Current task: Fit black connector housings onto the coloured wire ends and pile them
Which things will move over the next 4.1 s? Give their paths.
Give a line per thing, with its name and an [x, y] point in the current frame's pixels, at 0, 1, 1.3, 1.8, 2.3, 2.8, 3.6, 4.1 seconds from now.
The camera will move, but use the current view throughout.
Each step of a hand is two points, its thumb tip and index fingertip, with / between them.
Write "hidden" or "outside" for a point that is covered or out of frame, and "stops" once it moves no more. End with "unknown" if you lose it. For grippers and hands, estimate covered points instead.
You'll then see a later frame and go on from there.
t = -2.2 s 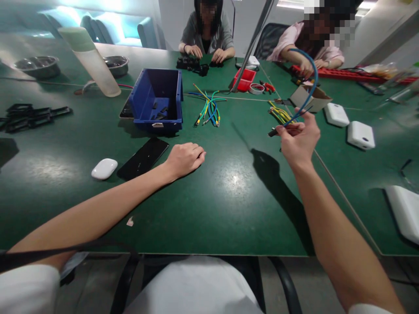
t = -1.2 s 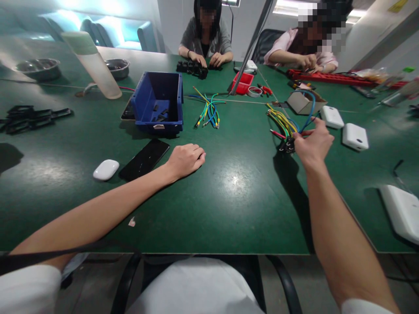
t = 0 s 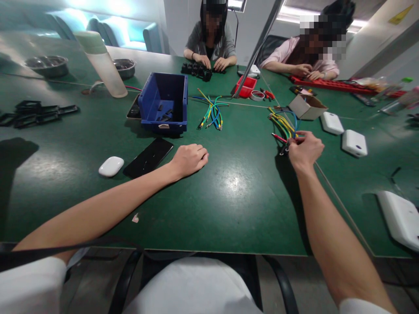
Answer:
blue wire with black connector: [296, 121] [298, 123] [298, 125] [293, 128] stops
left hand: [208, 156]/[204, 158] [187, 124]/[187, 122] [183, 123]/[176, 126] [183, 123]/[177, 128] [182, 123]/[178, 126] [176, 119]/[176, 118] stops
right hand: [291, 140]/[294, 134] [291, 141]/[293, 138] [291, 140]/[294, 138] [288, 135]/[290, 136] [264, 137]/[264, 141] [244, 142]/[246, 148] [226, 120]/[228, 124] [222, 119]/[229, 123]

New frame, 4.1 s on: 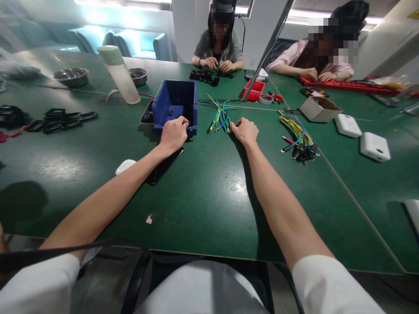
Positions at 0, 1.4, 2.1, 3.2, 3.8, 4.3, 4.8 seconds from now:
green and yellow wire: [221, 112] [221, 112] [223, 111] [226, 102] [230, 94] [232, 78] [239, 74]
left hand: [186, 124]/[188, 125] [214, 149]/[215, 151] [214, 155]/[216, 155] [215, 152]/[215, 154] [213, 154]/[218, 154] [215, 154]/[214, 153] [215, 152]/[215, 151]
right hand: [231, 123]/[238, 127] [236, 126]/[235, 125] [231, 121]/[232, 123] [229, 109]/[237, 111] [231, 103]/[238, 101] [237, 91]/[241, 94] [242, 88]/[244, 93]

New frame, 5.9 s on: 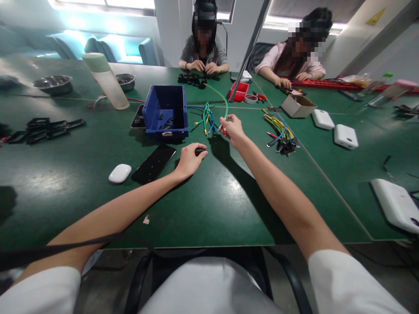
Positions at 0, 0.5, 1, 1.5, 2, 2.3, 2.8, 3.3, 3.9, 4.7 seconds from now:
green and yellow wire: [223, 96] [234, 109] [240, 115] [246, 111] [252, 105] [252, 112] [251, 111] [246, 109] [247, 108] [246, 105]
right hand: [219, 117]/[226, 119] [225, 131]/[232, 134] [224, 139]/[231, 142] [223, 140]/[228, 141] [225, 139]/[227, 142] [225, 139]/[228, 142] [224, 140]/[227, 143] [221, 142]/[224, 144] [218, 145]/[222, 144] [218, 146]/[221, 146]

